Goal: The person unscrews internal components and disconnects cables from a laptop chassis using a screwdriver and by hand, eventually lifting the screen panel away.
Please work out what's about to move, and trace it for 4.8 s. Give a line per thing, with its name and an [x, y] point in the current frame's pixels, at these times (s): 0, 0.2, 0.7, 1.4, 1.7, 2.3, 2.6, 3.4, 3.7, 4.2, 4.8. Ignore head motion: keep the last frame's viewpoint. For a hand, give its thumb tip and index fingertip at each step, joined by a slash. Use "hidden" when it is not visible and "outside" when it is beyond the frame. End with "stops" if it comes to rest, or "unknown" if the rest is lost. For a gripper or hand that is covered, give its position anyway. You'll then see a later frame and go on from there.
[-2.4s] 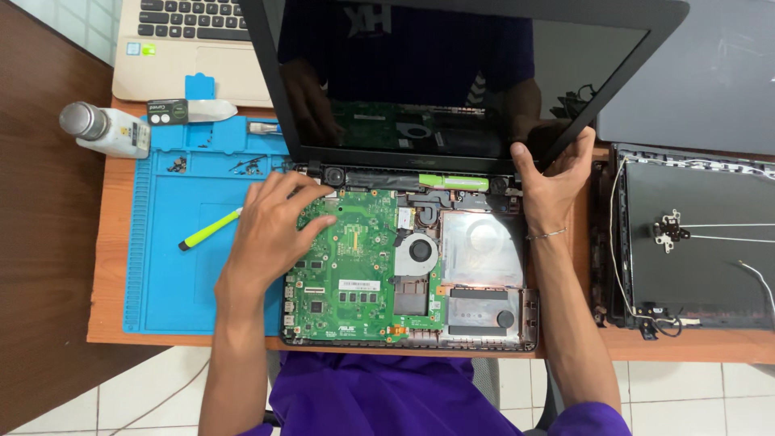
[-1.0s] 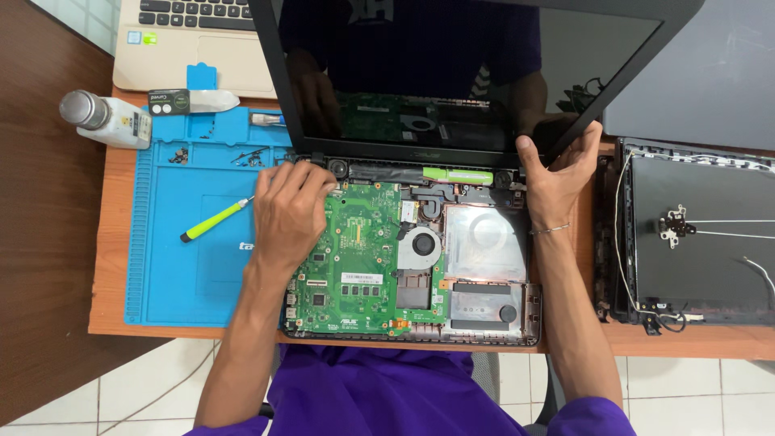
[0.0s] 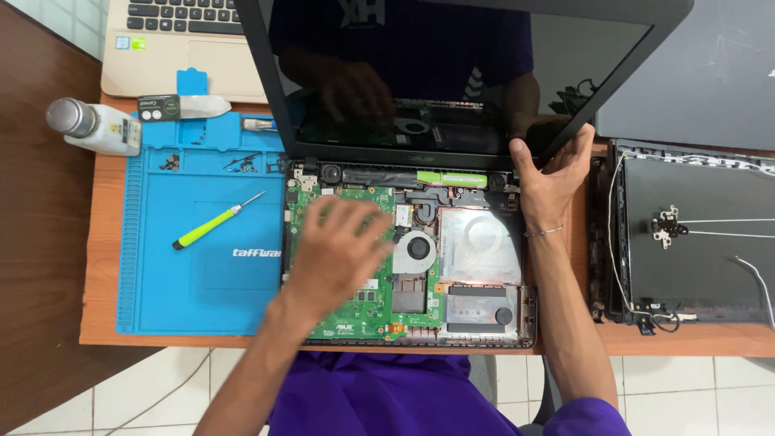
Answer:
black ASUS laptop screen panel: [438, 75] [435, 75] [435, 77] [434, 77] [435, 75] [430, 75] [424, 75] [422, 79] [418, 77] stops
left hand: [392, 246]/[388, 221] [435, 282]/[442, 238] [442, 302]/[442, 261] [437, 296]/[443, 255] [370, 190]/[369, 166] [402, 193]/[419, 180] [409, 193]/[434, 178] [384, 192]/[396, 186] [379, 192]/[398, 182] [388, 192]/[412, 185] [407, 197]/[422, 181]

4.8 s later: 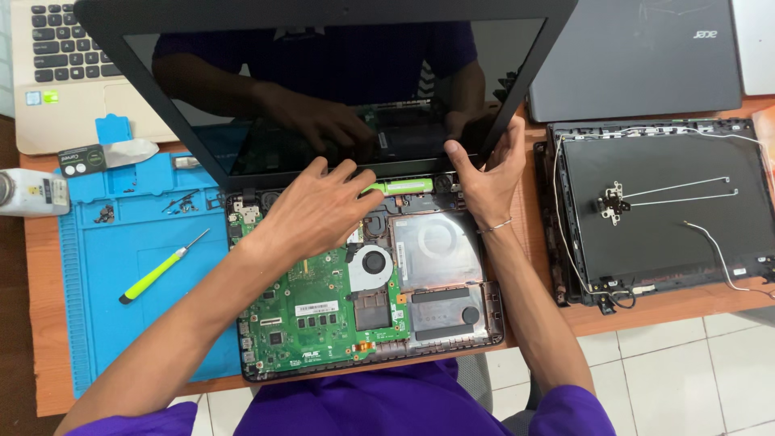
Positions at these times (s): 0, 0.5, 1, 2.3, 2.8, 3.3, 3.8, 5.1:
black ASUS laptop screen panel: [337, 91] [339, 92] [340, 92] [360, 93] [359, 93] [360, 92] [361, 90] [350, 84]
left hand: [353, 211]/[365, 193] [347, 218]/[365, 193] [403, 201]/[424, 183] [268, 219]/[267, 193] [290, 232]/[269, 200] [279, 231]/[266, 203] [279, 241]/[281, 217] [233, 178]/[207, 153]

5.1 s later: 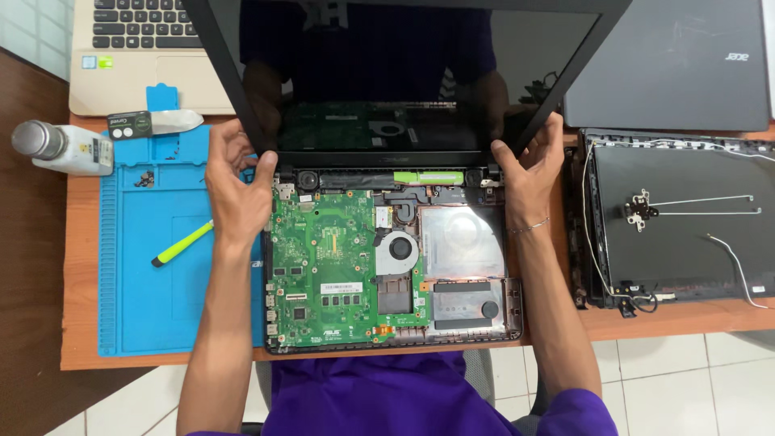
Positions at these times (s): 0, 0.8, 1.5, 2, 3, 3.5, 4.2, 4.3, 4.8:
black ASUS laptop screen panel: [397, 73] [398, 80] [397, 80] [400, 73] [405, 75] [398, 72] [408, 88] stops
left hand: [274, 154]/[253, 127] [274, 153]/[254, 126] [275, 155]/[255, 127] [276, 154]/[258, 125] [270, 152]/[250, 127] [262, 158]/[240, 131] [273, 188]/[261, 171] [303, 214]/[296, 198] [293, 204]/[297, 202]
right hand: [493, 145]/[524, 112] [382, 286]/[376, 272] [383, 282]/[381, 267] [525, 134]/[539, 104] [514, 141]/[533, 122] [514, 141]/[529, 119] [510, 143]/[529, 128] stops

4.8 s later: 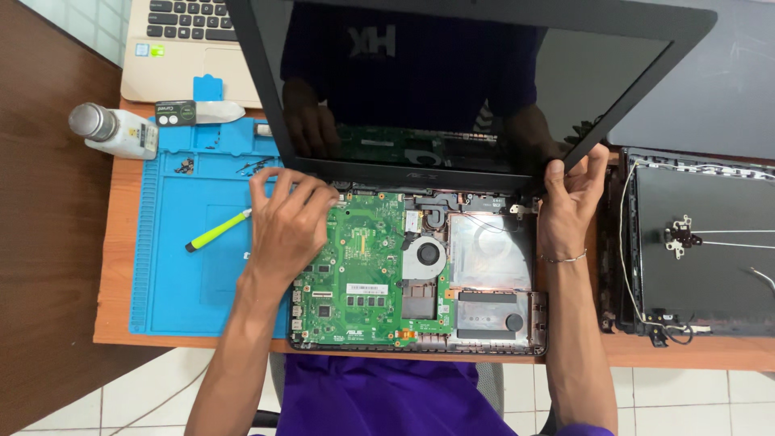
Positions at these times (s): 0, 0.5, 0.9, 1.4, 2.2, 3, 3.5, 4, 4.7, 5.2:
black ASUS laptop screen panel: [453, 92] [441, 101] [438, 103] [438, 104] [440, 99] [442, 98] [443, 97] [437, 104] [434, 94] [438, 96]
right hand: [551, 159]/[574, 144] [549, 161]/[572, 144] [548, 162]/[570, 148] [548, 162]/[568, 152] [549, 162]/[572, 147] [550, 164]/[572, 149] [550, 162]/[573, 148] [547, 164]/[570, 152] stops

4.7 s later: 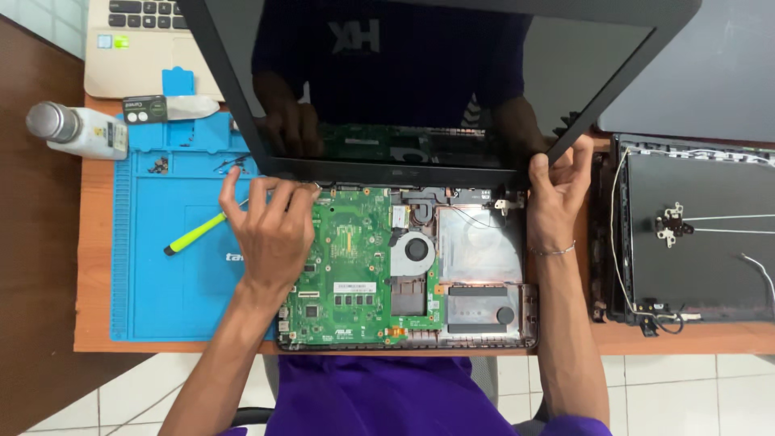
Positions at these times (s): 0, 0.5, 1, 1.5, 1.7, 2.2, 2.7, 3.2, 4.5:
black ASUS laptop screen panel: [418, 85] [422, 87] [431, 88] [427, 94] [424, 104] [405, 121] [392, 164] [384, 233] outside
left hand: [313, 195]/[310, 196] [301, 206]/[317, 193] [270, 189]/[271, 181] [271, 169]/[263, 155] [271, 173]/[258, 163] [253, 179]/[261, 188] [228, 227]/[245, 221] [224, 266]/[244, 271] outside
right hand: [532, 155]/[554, 146] [538, 155]/[558, 145] [544, 155]/[567, 141] [547, 155]/[566, 141] [549, 160]/[571, 142] [564, 170]/[566, 157] [551, 216]/[553, 180] [533, 258]/[526, 230] [395, 34]/outside

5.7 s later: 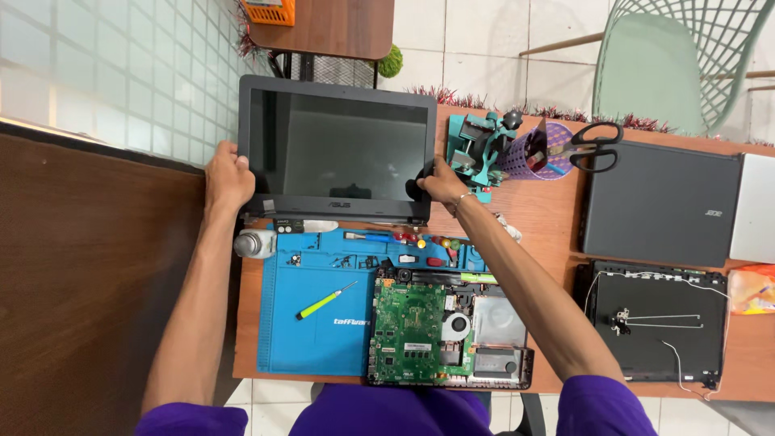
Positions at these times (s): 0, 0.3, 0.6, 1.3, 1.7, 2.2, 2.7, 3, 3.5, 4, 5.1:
left hand: [242, 154]/[237, 145] [245, 155]/[242, 148] [243, 152]/[240, 144] [252, 163]/[246, 154] [256, 163]/[247, 151] [258, 164]/[250, 146] [262, 167]/[249, 149] [260, 168]/[248, 149] [278, 154]/[266, 154] [366, 217]/[363, 224] [384, 293]/[383, 284]
right hand: [418, 181]/[421, 161] [415, 185]/[421, 168] [411, 185]/[420, 164] [404, 181]/[435, 162] [400, 180]/[426, 171] [403, 181]/[418, 184] [397, 176]/[430, 165] [400, 179]/[422, 167] [415, 199]/[417, 175] [523, 227]/[519, 226] [523, 295]/[544, 267]

